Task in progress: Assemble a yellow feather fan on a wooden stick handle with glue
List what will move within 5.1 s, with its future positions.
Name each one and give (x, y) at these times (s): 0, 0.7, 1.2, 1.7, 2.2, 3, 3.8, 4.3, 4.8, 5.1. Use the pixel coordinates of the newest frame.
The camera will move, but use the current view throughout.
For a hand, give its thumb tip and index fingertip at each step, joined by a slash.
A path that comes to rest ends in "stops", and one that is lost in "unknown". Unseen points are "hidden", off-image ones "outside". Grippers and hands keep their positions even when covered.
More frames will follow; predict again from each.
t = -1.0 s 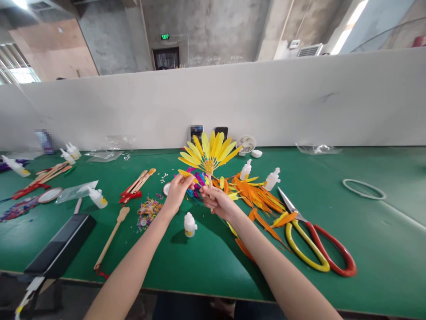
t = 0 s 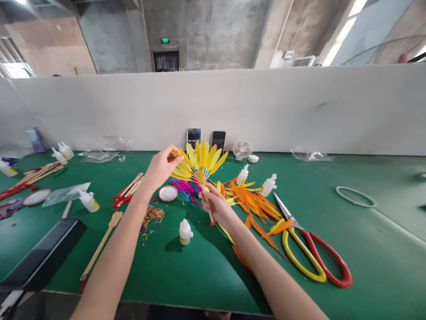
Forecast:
yellow feather fan with wooden handle: (201, 169) (200, 177) (200, 179) (201, 182) (201, 183) (202, 183) (207, 180) (208, 180) (210, 177) (211, 177)
single yellow feather: (181, 157) (186, 165) (186, 168) (186, 171) (187, 172) (188, 173) (189, 166) (190, 166) (192, 163) (193, 163)
left hand: (184, 157)/(182, 158) (186, 164)/(183, 163) (186, 168)/(183, 167) (189, 169)/(184, 169) (191, 171)/(187, 169) (190, 170)/(187, 169) (198, 184)/(201, 185) (198, 195)/(206, 186) stops
right hand: (202, 191)/(202, 185) (203, 187)/(206, 193) (202, 187)/(203, 194) (200, 188)/(204, 193) (201, 191)/(204, 195) (203, 192)/(204, 197) (204, 189)/(207, 193) (205, 188)/(209, 194) stops

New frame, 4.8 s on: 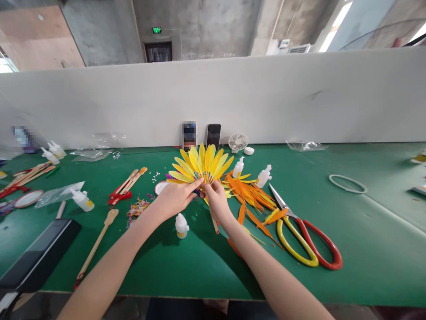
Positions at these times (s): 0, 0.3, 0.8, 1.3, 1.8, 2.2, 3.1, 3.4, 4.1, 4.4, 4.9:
yellow feather fan with wooden handle: (204, 172) (204, 171) (205, 172) (195, 177) (194, 178) (194, 178) (201, 173) stops
single yellow feather: (186, 158) (186, 158) (186, 158) (172, 167) (172, 171) (172, 171) (179, 162) stops
left hand: (194, 194)/(201, 179) (195, 192)/(201, 178) (195, 186)/(198, 178) (180, 167)/(173, 158) (174, 167)/(171, 168) (173, 169)/(171, 170) (197, 188)/(200, 185) (197, 189)/(200, 185) (196, 188)/(200, 184) stops
right hand: (201, 183)/(205, 187) (202, 182)/(205, 186) (202, 182)/(205, 186) (194, 187)/(198, 191) (193, 189)/(197, 192) (194, 190)/(196, 192) (197, 185)/(201, 188) stops

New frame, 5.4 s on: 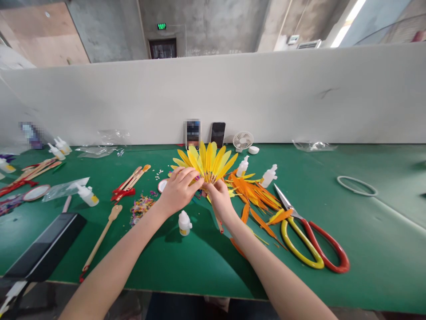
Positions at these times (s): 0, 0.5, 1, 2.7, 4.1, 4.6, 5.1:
yellow feather fan with wooden handle: (206, 171) (206, 170) (193, 178) (204, 168) (204, 167) (203, 170) (198, 175)
single yellow feather: (184, 158) (184, 157) (175, 167) hidden (187, 157) (183, 161) (175, 168)
left hand: (198, 184)/(203, 181) (198, 184)/(204, 180) (175, 161)/(171, 161) (190, 173)/(190, 175) (179, 166)/(175, 163) (183, 166)/(177, 153) (183, 167)/(178, 166)
right hand: (203, 182)/(208, 186) (203, 182)/(208, 186) (192, 188)/(195, 191) (208, 180)/(201, 171) (207, 178)/(209, 178) (203, 178)/(210, 186) (198, 183)/(203, 187)

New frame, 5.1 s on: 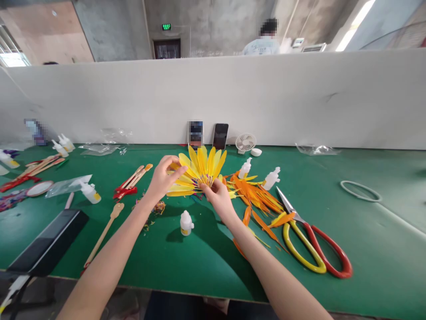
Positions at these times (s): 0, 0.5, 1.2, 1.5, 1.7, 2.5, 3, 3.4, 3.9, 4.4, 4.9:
yellow feather fan with wooden handle: (200, 175) (198, 176) (201, 175) (200, 175) (198, 175) (201, 175) (199, 175) (198, 175) (197, 177) (194, 178) (191, 180)
left hand: (186, 166)/(181, 166) (186, 169)/(184, 170) (190, 172)/(187, 171) (189, 172)/(187, 173) (188, 172)/(187, 172) (190, 173)/(188, 170) (184, 168)/(183, 168) (185, 171)/(183, 170) (188, 176)/(187, 175) (188, 174)/(183, 178) (188, 178)/(183, 186)

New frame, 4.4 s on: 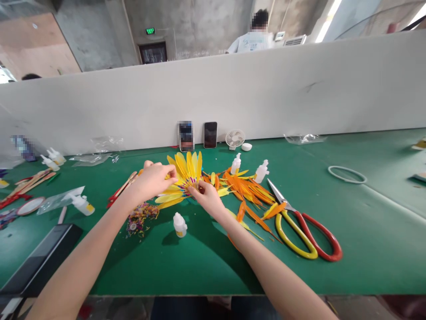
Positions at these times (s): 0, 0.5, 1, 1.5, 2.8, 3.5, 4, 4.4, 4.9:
yellow feather fan with wooden handle: (184, 180) (181, 183) (185, 181) (189, 177) (188, 175) (190, 175) (193, 171) (196, 165) (192, 161)
left hand: (177, 178)/(173, 182) (178, 181)/(174, 190) (177, 182)/(180, 188) (182, 189)/(189, 186) (177, 167)/(173, 169) (176, 166)/(175, 168) (161, 161)/(153, 150) (160, 164)/(159, 163) (178, 178)/(180, 179)
right hand: (188, 188)/(200, 193) (185, 191)/(195, 195) (186, 189)/(194, 194) (190, 185)/(195, 189) (191, 183)/(196, 187) (189, 183)/(194, 191) (192, 180)/(197, 188) (195, 179)/(197, 181) (200, 177)/(197, 174)

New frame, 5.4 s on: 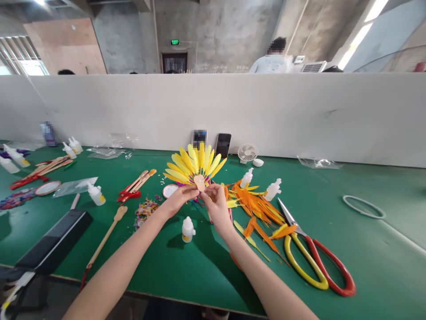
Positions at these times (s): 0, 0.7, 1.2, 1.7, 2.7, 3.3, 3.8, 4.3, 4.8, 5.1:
yellow feather fan with wooden handle: (198, 172) (187, 164) (187, 163) (185, 166) (179, 162) (177, 159) (200, 169) (208, 172) (202, 174) (201, 174)
left hand: (200, 192)/(205, 189) (195, 183)/(198, 181) (193, 180)/(193, 178) (185, 176)/(185, 182) (187, 178)/(188, 181) (183, 176)/(182, 182) (203, 191)/(198, 190) (209, 200)/(201, 194) (192, 177)/(189, 174) (190, 177)/(187, 176)
right hand: (202, 192)/(209, 189) (193, 198)/(195, 199) (191, 201)/(192, 202) (190, 202)/(192, 204) (193, 201)/(191, 198) (206, 192)/(203, 193) (203, 189)/(199, 186) (204, 189)/(203, 193) (197, 193)/(198, 197) (196, 194)/(197, 197)

